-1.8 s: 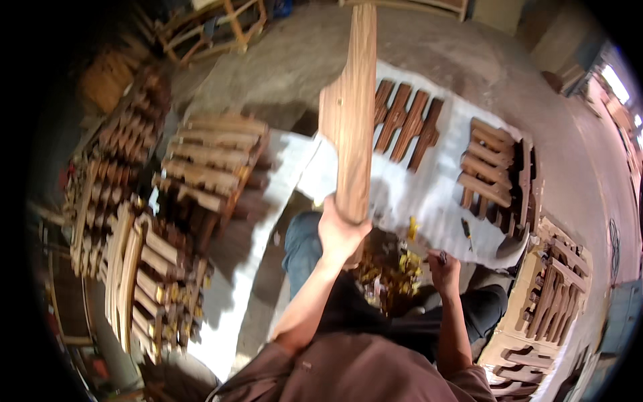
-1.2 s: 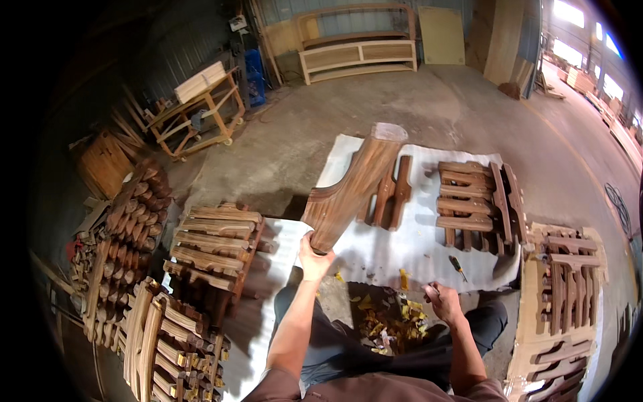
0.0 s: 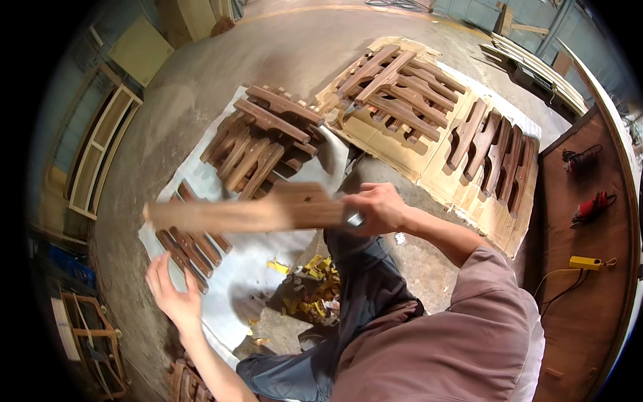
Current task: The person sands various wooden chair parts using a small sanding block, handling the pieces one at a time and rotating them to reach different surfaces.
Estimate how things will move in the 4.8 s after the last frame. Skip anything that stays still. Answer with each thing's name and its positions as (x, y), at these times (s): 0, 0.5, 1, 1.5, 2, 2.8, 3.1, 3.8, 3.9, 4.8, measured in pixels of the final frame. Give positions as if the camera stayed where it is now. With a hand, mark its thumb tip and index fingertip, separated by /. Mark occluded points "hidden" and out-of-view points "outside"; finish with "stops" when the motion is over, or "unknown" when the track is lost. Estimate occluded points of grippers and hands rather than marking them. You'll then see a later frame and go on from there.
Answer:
shaped wooden chair part: (263, 213) (411, 88) (409, 82) (397, 86) stops
shaped wooden chair part: outside outside outside outside outside outside outside (209, 357) (210, 359) (227, 324)
metal utility knife: (354, 218) (388, 140) (404, 103) hidden hidden hidden hidden (255, 307) (253, 313) (237, 318)
left hand: (189, 275)/(174, 257) (285, 307)/(282, 300) (283, 346)/(283, 340) (274, 340)/(270, 333) (250, 396)/(244, 399) outside outside (246, 366)/(241, 333) (246, 368)/(242, 335) (237, 359)/(247, 345)
right hand: (355, 225)/(345, 202) (399, 126)/(410, 130) (392, 104)/(402, 112) (364, 109)/(361, 113) (306, 211)/(303, 211) (337, 226)/(332, 223) (332, 244)/(326, 243) (249, 322)/(239, 317) (246, 329)/(236, 323) (243, 324)/(246, 317)

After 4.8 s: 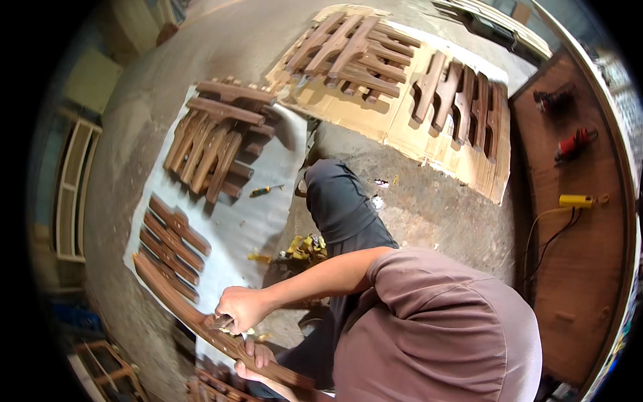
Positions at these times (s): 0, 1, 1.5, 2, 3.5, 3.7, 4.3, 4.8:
shaped wooden chair part: (216, 330) (203, 292) (219, 322) (261, 354) (267, 398) outside (195, 356) (199, 299)
metal utility knife: (223, 322) (225, 244) (231, 198) (225, 255) (183, 154) (251, 217) (266, 313) (277, 271)
yellow tape piece: (136, 257) (145, 222) (151, 204) (234, 278) (200, 175) hidden hidden hidden
left hand: (235, 364)/(242, 347) (210, 334)/(222, 314) (259, 345)/(231, 323) (299, 392)/(271, 386) (295, 380)/(288, 354) outside/(169, 386) (156, 359)/(155, 340) (169, 292)/(170, 283)
right hand: (230, 326)/(231, 318) (244, 255)/(241, 257) (222, 226)/(218, 221) (235, 285)/(226, 278) (188, 187)/(188, 183) (257, 225)/(256, 229) (289, 334)/(256, 313) (283, 296)/(270, 279)

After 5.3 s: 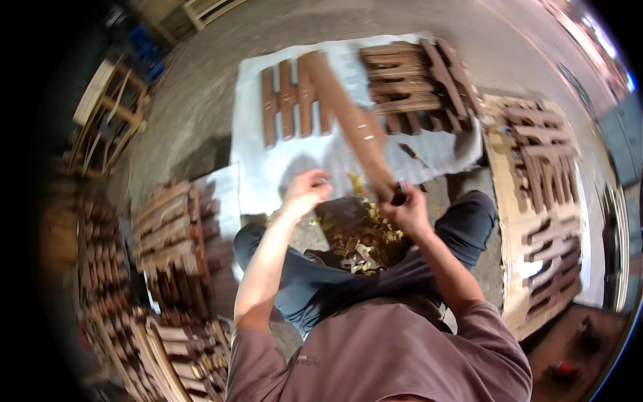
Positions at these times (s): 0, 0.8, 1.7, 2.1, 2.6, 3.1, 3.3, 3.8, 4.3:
shaped wooden chair part: (548, 152) (548, 152) (548, 152) (548, 152) (547, 143) (568, 155) (558, 137) (426, 128) (426, 146)
shaped wooden chair part: (356, 129) (302, 94) (254, 113) stops
metal utility knife: (398, 194) hidden (261, 141) hidden hidden hidden (521, 211) (492, 176) hidden
left hand: (327, 186)/(327, 176) (291, 190)/(284, 171) (278, 212)/(270, 194) (300, 205)/(300, 180) (325, 202)/(325, 189) (395, 140)/(394, 128) (486, 115)/(477, 116) (390, 118)/(413, 123) (382, 150)/(393, 152)
right hand: (380, 203)/(389, 189) (301, 136)/(312, 134) (262, 143)/(272, 142) (468, 114)/(468, 117) (523, 151)/(517, 158) (544, 180)/(538, 183) (500, 199)/(504, 198) (463, 171)/(468, 159) (421, 172)/(423, 171)

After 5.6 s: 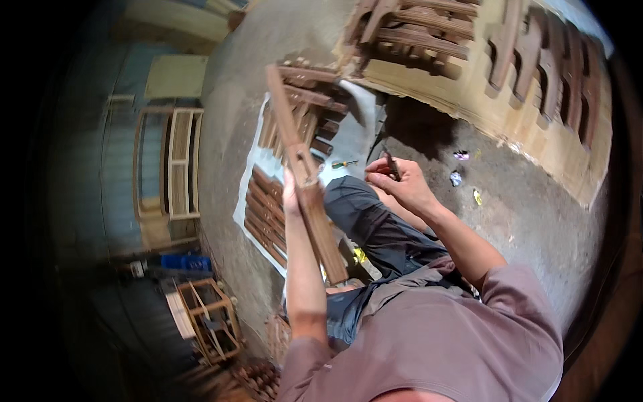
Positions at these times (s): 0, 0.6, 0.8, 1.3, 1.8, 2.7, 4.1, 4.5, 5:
shaped wooden chair part: (304, 176) (285, 111) (315, 73) (392, 7) stops
shaped wooden chair part: (380, 15) (380, 15) (380, 15) (380, 15) (380, 15) (280, 57) (280, 228) (283, 199) (296, 143)
metal utility knife: (392, 166) (366, 181) (384, 119) (409, 28) (391, 27) (330, 120) (392, 160) hidden hidden
left hand: (282, 168)/(305, 159) (331, 121)/(316, 117) (335, 122)/(319, 112) (327, 242)/(325, 241) (339, 238)/(337, 236) (255, 157)/(269, 135) (263, 215)/(272, 208) (260, 181)/(280, 167) (302, 138)/(294, 129)
right hand: (372, 177)/(369, 172) (356, 199)/(368, 161) (368, 147)/(379, 120) (397, 36)/(417, 37) (383, 33)/(394, 35) (322, 131)/(325, 111) (404, 162)/(398, 159) (365, 186)/(359, 175) (330, 170)/(337, 150)

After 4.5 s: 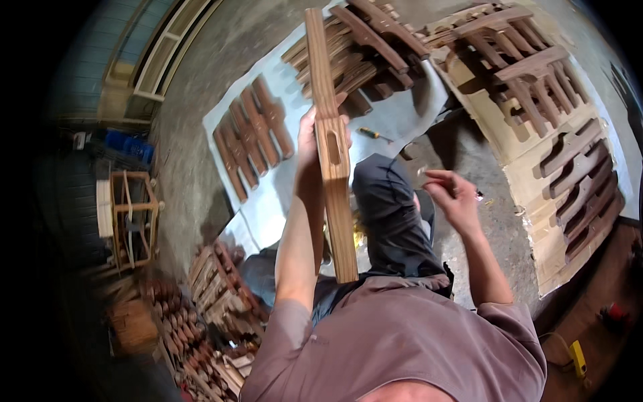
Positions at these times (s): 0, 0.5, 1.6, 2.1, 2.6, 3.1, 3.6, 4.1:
shaped wooden chair part: (532, 64) (532, 64) (532, 64) (532, 64) (514, 44) (504, 40) (494, 31) (494, 31)
shaped wooden chair part: (332, 149) (403, 103) (533, 83) (525, 62) (526, 63) (526, 63) (526, 63) (513, 43)
left hand: (307, 108)/(336, 103) (410, 102)/(391, 79) (309, 197)/(307, 193) (316, 205)/(312, 200) (296, 214)/(292, 208) (307, 222)/(305, 216) (315, 232)/(313, 227) (315, 236)/(312, 231)
right hand: (429, 189)/(427, 173) (414, 154)/(421, 134) (532, 85)/(543, 92) (523, 68)/(533, 77) (467, 42)/(466, 42) (458, 47)/(456, 48) (476, 60)/(494, 61) (467, 62)/(491, 70)

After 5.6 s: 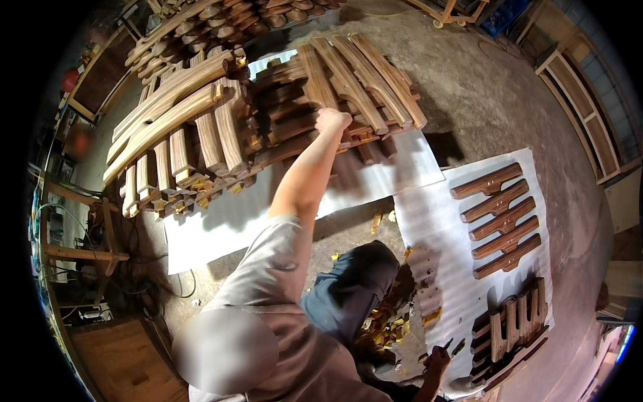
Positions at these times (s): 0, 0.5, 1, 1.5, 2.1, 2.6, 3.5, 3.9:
shaped wooden chair part: (320, 85) (318, 171) (423, 301) (432, 331) (425, 318) (435, 326) (461, 333) (455, 321)
metal utility knife: (444, 349) (452, 349) (459, 360) (456, 356) (458, 369) (450, 345) hidden hidden
left hand: (349, 118)/(335, 116) (341, 127)/(359, 116) (417, 300)/(432, 302) (423, 351)/(436, 327) (421, 331)/(431, 321) (424, 341)/(436, 325) (230, 231)/(243, 227) (261, 240)/(264, 230)
right hand: (436, 347)/(434, 348) (441, 349)/(438, 350) (445, 346)/(453, 338) (444, 350)/(449, 342) (446, 357)/(449, 356) (441, 343)/(446, 344) (424, 372)/(434, 357) (410, 368)/(422, 355)

